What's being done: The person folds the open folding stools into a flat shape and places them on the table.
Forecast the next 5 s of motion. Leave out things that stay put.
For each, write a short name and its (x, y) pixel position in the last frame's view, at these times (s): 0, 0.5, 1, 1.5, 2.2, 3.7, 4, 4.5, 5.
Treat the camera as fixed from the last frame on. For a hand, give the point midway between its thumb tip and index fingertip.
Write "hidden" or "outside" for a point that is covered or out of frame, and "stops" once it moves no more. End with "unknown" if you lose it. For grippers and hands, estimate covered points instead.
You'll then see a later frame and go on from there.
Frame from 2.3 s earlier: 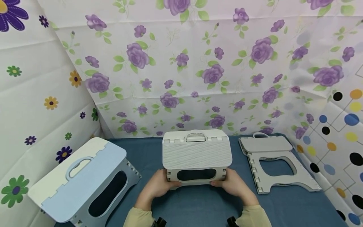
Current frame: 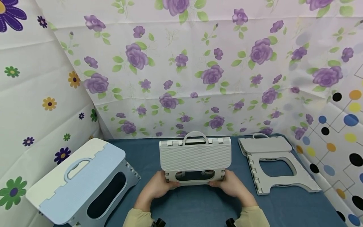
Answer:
gray and white folding stool: (195, 160) (196, 161) (195, 161) (195, 161) (196, 162) (197, 155) (200, 155) (207, 161) (214, 162)
left hand: (177, 175) (177, 176) (178, 175) (170, 173) (172, 172) (174, 170) (178, 171) (186, 172) (191, 173)
right hand: (207, 174) (207, 175) (207, 175) (213, 175) (214, 175) (215, 174) (221, 173) (229, 178) (236, 181)

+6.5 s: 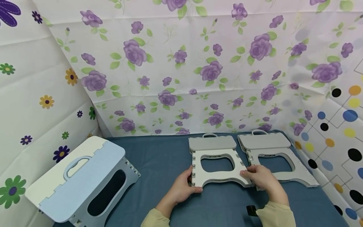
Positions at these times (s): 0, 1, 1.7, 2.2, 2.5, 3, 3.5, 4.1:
blue and white folding stool: (85, 186) (85, 186) (85, 186) (85, 186) (85, 186) (85, 185) (85, 185) (105, 179)
left hand: (195, 175) (194, 177) (148, 179) unknown
right hand: (239, 168) (239, 167) (236, 160) (236, 159) (235, 159) stops

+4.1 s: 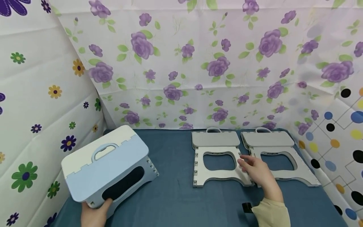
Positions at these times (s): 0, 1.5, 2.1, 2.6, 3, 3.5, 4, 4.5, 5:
blue and white folding stool: (109, 170) (143, 160) (144, 159) stops
left hand: (100, 194) (128, 177) (128, 173) (129, 173) stops
right hand: (235, 156) (197, 166) (170, 175) (168, 177) stops

